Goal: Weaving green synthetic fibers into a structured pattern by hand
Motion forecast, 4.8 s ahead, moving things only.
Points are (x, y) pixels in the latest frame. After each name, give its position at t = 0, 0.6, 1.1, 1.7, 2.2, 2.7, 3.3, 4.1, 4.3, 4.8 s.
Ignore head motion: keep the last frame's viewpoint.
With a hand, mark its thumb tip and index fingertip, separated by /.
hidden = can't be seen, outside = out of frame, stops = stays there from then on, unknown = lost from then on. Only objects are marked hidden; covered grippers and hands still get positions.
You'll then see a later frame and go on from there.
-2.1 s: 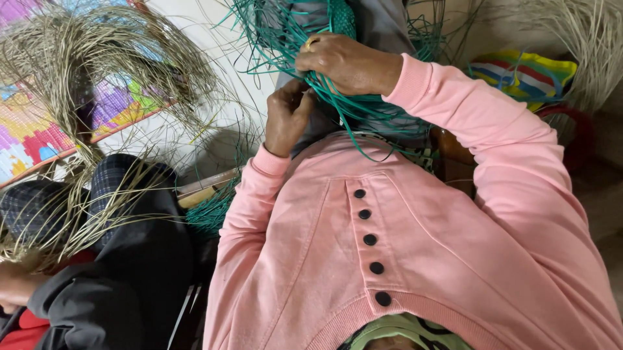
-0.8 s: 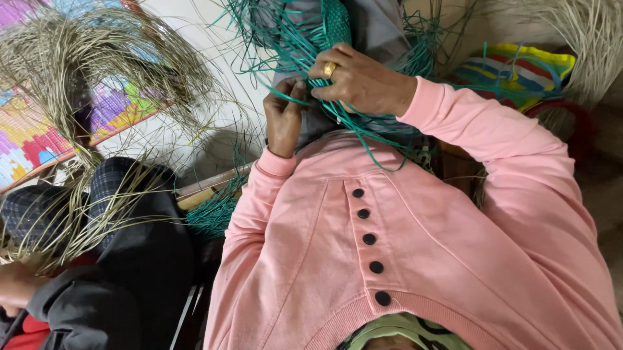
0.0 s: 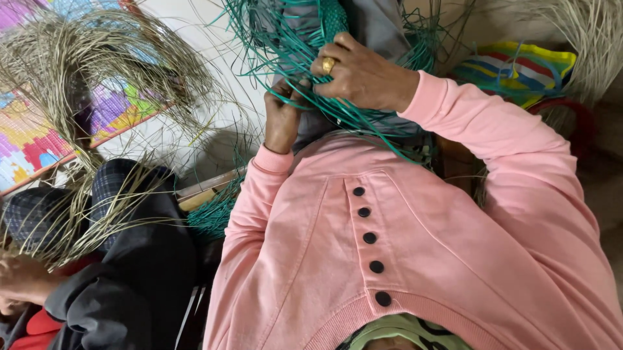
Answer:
left hand: (303, 85)/(307, 90) (303, 82)/(306, 77) (308, 82)/(306, 74) (307, 77)/(304, 69) (307, 76)/(305, 68) (302, 77)/(300, 70) (300, 75)/(299, 69) (304, 76)/(301, 71) (304, 75)/(301, 70) (298, 69)/(296, 65)
right hand: (326, 87)/(326, 88) (326, 79)/(323, 80) (305, 60)/(311, 48) (301, 55)/(303, 47) (315, 64)/(324, 68) (313, 64)/(310, 56) (318, 76)/(320, 77) (313, 65)/(317, 59) (318, 67)/(319, 58) (321, 75)/(311, 63)

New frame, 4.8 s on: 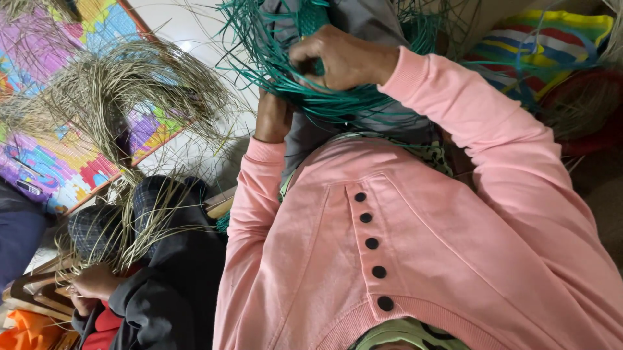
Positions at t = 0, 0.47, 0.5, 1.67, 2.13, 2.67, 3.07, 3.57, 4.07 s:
green woven piece with long loose fibers: (311, 56) (310, 58) (310, 55) (319, 60) (317, 64) (325, 56) (321, 51) stops
left hand: (288, 76)/(286, 73) (287, 66)/(285, 62) (288, 66)/(287, 62) (206, 8)/(206, 10) (293, 40)/(278, 13) unknown
right hand: (307, 80)/(295, 70) (322, 103)/(293, 53) (320, 115)/(296, 62) (430, 152)/(419, 136) (517, 151)/(504, 130) (502, 174)/(493, 160) outside/(576, 64) (499, 29)/(511, 7) (307, 59)/(313, 60)

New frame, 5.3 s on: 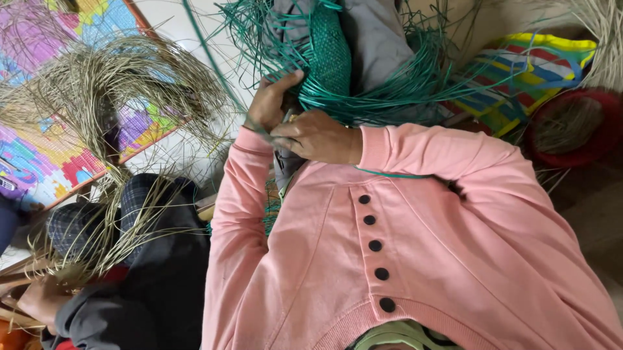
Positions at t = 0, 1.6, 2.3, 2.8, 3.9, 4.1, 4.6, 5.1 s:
left hand: (300, 72)/(300, 78) (309, 109)/(308, 107) (328, 88)/(320, 92) (319, 94)/(312, 102) (315, 110)/(316, 118) (316, 108)/(317, 116) (314, 103)/(312, 113) (302, 109)/(306, 105)
right hand: (275, 145)/(284, 142) (315, 140)/(320, 139) (325, 152)/(317, 150) (316, 155)/(327, 155) (330, 115)/(353, 118) (323, 117)/(344, 119) (333, 97)/(313, 82) (315, 93)/(311, 90)

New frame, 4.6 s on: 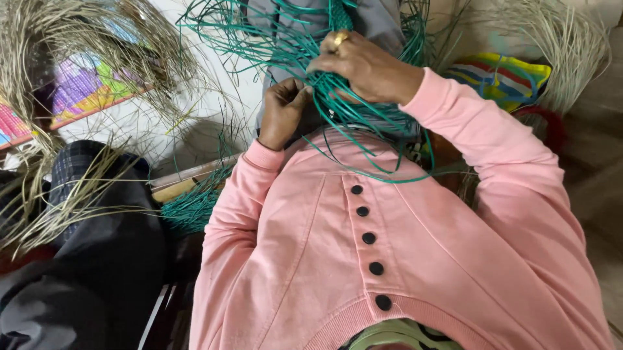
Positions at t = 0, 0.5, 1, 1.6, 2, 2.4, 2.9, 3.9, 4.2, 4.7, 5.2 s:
left hand: (309, 90)/(306, 100) (295, 95)/(298, 91) (230, 74)/(226, 65) (308, 95)/(311, 92) (309, 91)/(305, 92) (307, 89)/(309, 87) (316, 92)/(317, 81) (313, 91)/(312, 90) (311, 89)/(310, 90) (310, 91)/(312, 93) (313, 94)/(313, 89)
right hand: (334, 87)/(316, 68) (315, 80)/(312, 76) (311, 79)/(309, 76) (316, 89)/(315, 89) (309, 79)/(310, 76) (318, 93)/(315, 91) (307, 76)/(310, 73) (314, 85)/(311, 76) (318, 84)/(315, 78) (328, 93)/(323, 88) (306, 67)/(310, 61)

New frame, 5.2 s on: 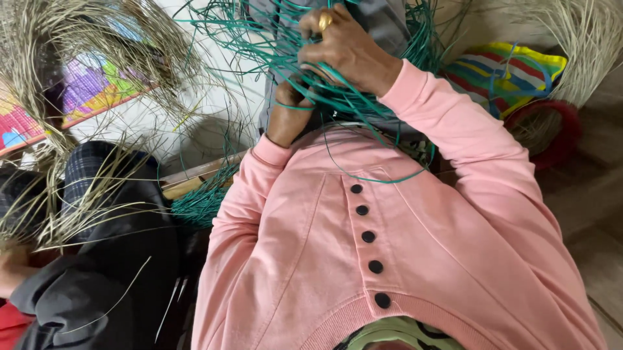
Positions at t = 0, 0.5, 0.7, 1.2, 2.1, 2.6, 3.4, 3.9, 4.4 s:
left hand: (314, 92)/(315, 88) (316, 84)/(315, 79) (318, 81)/(315, 74) (316, 83)/(309, 70) (318, 83)/(308, 60) (317, 82)/(311, 70) (321, 66)/(314, 57) (319, 69)/(312, 63) (325, 66)/(318, 62)
right hand: (305, 66)/(310, 60) (334, 80)/(328, 79) (309, 62)/(314, 60) (332, 79)/(326, 77) (317, 59)/(320, 59) (330, 72)/(327, 63) (316, 55)/(318, 45) (348, 109)/(324, 59) (337, 126)/(341, 117)

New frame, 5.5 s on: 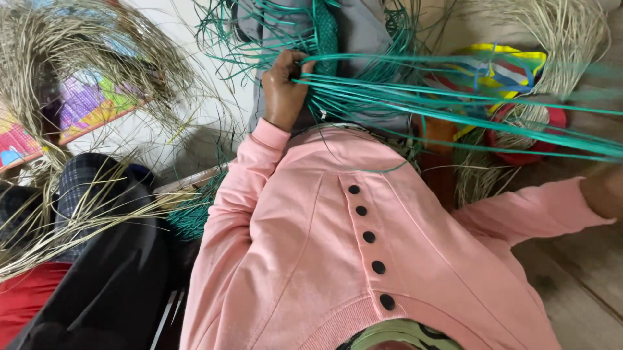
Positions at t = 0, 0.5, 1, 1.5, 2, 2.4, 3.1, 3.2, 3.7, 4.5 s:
green woven piece with long loose fibers: (323, 49) (321, 46) (319, 52) (318, 56) (316, 62) stops
left hand: (310, 66)/(306, 62) (311, 68)/(305, 61) (313, 69)/(300, 67) (310, 70)/(301, 65) outside (298, 94)/(296, 105) (307, 98)/(305, 98) (308, 97)/(307, 96) stops

